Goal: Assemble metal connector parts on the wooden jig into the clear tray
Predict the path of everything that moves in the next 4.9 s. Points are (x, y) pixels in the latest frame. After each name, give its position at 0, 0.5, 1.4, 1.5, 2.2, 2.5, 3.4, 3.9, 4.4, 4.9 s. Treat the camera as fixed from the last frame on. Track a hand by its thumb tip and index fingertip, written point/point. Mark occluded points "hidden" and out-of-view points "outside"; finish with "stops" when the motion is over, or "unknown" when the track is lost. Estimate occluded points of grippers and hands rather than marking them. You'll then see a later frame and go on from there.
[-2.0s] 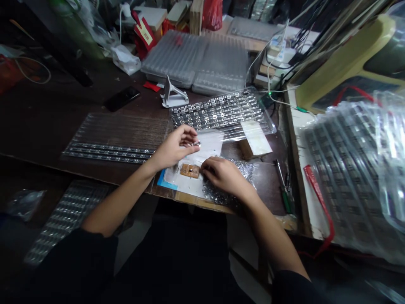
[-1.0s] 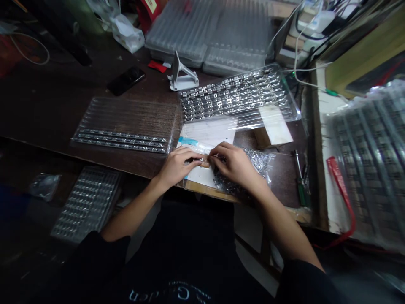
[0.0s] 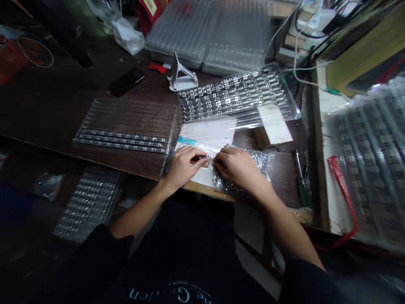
small silver metal connector: (208, 157) (210, 158) (167, 128) (164, 128) (167, 138) (165, 140) hidden hidden hidden hidden
small silver metal connector: hidden hidden hidden hidden hidden hidden hidden (240, 118) (199, 155) (200, 159)
left hand: (207, 157)/(206, 156) (208, 159)/(207, 159) (169, 131)/(165, 130) (162, 130)/(159, 128) (162, 137)/(163, 138) (160, 137)/(161, 139) (281, 102)/(280, 99) (237, 118)/(242, 115) (198, 156)/(196, 153) (199, 160)/(201, 158)
right hand: (217, 162)/(218, 164) (218, 157)/(214, 158) (203, 161)/(198, 161) (203, 162)/(199, 162) (213, 153)/(209, 152) (216, 162)/(214, 158) (222, 158)/(212, 159) (226, 161)/(208, 160) (215, 153)/(211, 155) (211, 156)/(205, 155)

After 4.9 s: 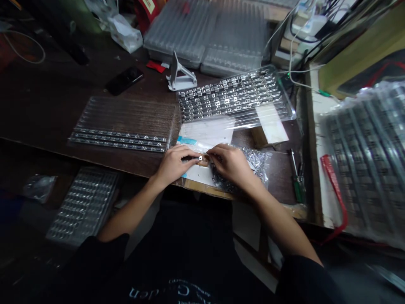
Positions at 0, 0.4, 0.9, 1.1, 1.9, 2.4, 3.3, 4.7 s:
small silver metal connector: (200, 158) (193, 155) (199, 151) (207, 156) (191, 143) (164, 134) (167, 132) hidden
left hand: (199, 159)/(201, 157) (193, 153)/(193, 151) (198, 154)/(198, 151) (206, 157)/(206, 156) (187, 143)/(184, 141) (160, 134)/(162, 133) (162, 129)/(164, 131) (178, 129)/(179, 129)
right hand: (211, 155)/(205, 155) (203, 159)/(199, 157) (212, 162)/(213, 160) (216, 163)/(216, 165) (205, 157)/(201, 157) (203, 163)/(198, 162) (204, 162)/(200, 163) (219, 162)/(216, 165)

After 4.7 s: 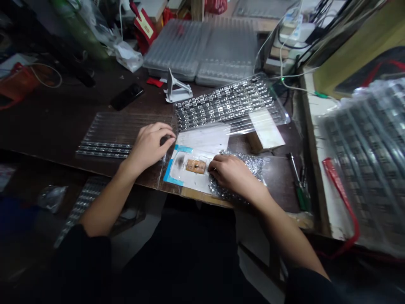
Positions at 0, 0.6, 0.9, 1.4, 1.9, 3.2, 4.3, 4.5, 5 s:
small silver metal connector: hidden (181, 125) (188, 157) (195, 165) (190, 163) (199, 158) (160, 142) (161, 143) hidden
left hand: (172, 138)/(174, 138) (179, 128)/(181, 127) (185, 156)/(189, 155) (194, 165)/(192, 166) (187, 166)/(187, 164) (195, 160)/(194, 160) (156, 141)/(158, 141) (157, 141)/(159, 142) (163, 134)/(166, 134)
right hand: (214, 169)/(212, 172) (211, 161)/(205, 163) (212, 162)/(202, 163) (206, 164)/(200, 164) (195, 169)/(192, 168) (209, 160)/(204, 161) (197, 169)/(191, 165) (203, 167)/(198, 165) (218, 166)/(217, 168)

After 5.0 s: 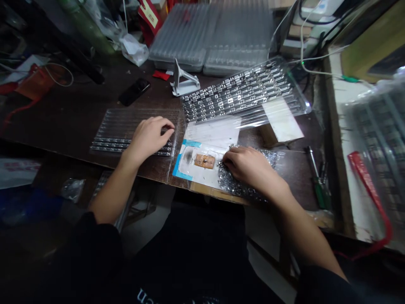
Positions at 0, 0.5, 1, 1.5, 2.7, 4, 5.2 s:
small silver metal connector: hidden (198, 119) (205, 159) (205, 161) (213, 158) (164, 134) hidden
left hand: (172, 129)/(174, 129) (197, 121)/(199, 121) (204, 160)/(205, 158) (202, 159)/(202, 160) (211, 161)/(210, 160) (161, 136)/(162, 134) (206, 117)/(208, 116)
right hand: (228, 161)/(227, 163) (228, 157)/(221, 158) (222, 153)/(215, 155) (214, 157)/(211, 157) (224, 161)/(223, 163) (210, 158)/(208, 156) (224, 160)/(217, 160)

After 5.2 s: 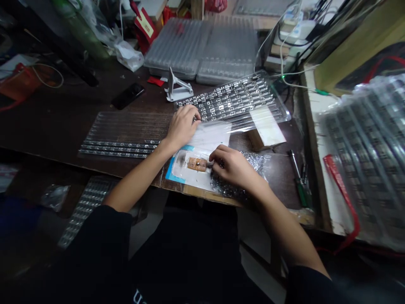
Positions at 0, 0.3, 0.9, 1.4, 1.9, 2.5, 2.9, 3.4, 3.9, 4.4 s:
small silver metal connector: (199, 121) (194, 146) (197, 164) (185, 164) (194, 158) (205, 161) (205, 161) (178, 143) (161, 138) hidden
left hand: (199, 122)/(200, 121) (191, 148)/(194, 145) (196, 165)/(198, 164) (188, 165)/(190, 162) (193, 160)/(194, 158) (203, 163)/(203, 162) (203, 163)/(201, 163) (175, 147)/(174, 145) (158, 139)/(159, 138) (153, 139)/(155, 139)
right hand: (215, 163)/(209, 163) (215, 158)/(206, 159) (207, 161)/(200, 162) (197, 168)/(190, 167) (212, 164)/(211, 167) (211, 167)/(211, 169) (214, 157)/(210, 159) (199, 164)/(196, 164) (199, 167)/(197, 167) (213, 168)/(211, 167)

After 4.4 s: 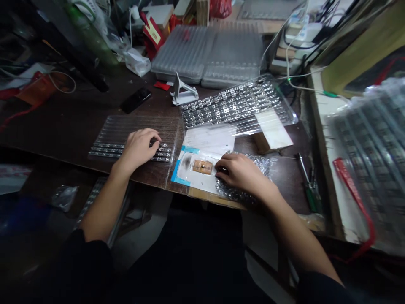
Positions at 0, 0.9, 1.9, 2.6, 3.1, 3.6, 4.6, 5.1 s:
small silver metal connector: hidden (208, 134) (202, 165) (197, 159) (210, 164) (210, 166) (210, 164) (202, 157)
left hand: (159, 141)/(161, 141) (204, 134)/(206, 133) (200, 166)/(200, 166) (197, 161)/(197, 158) (207, 166)/(207, 164) (209, 167)/(207, 167) (207, 166)/(205, 166) (197, 159)/(196, 159)
right hand: (218, 171)/(216, 169) (219, 162)/(213, 163) (212, 163)/(208, 163) (209, 166)/(208, 163) (219, 168)/(220, 168) (219, 168)/(220, 167) (218, 164)/(214, 166) (214, 164)/(208, 165)

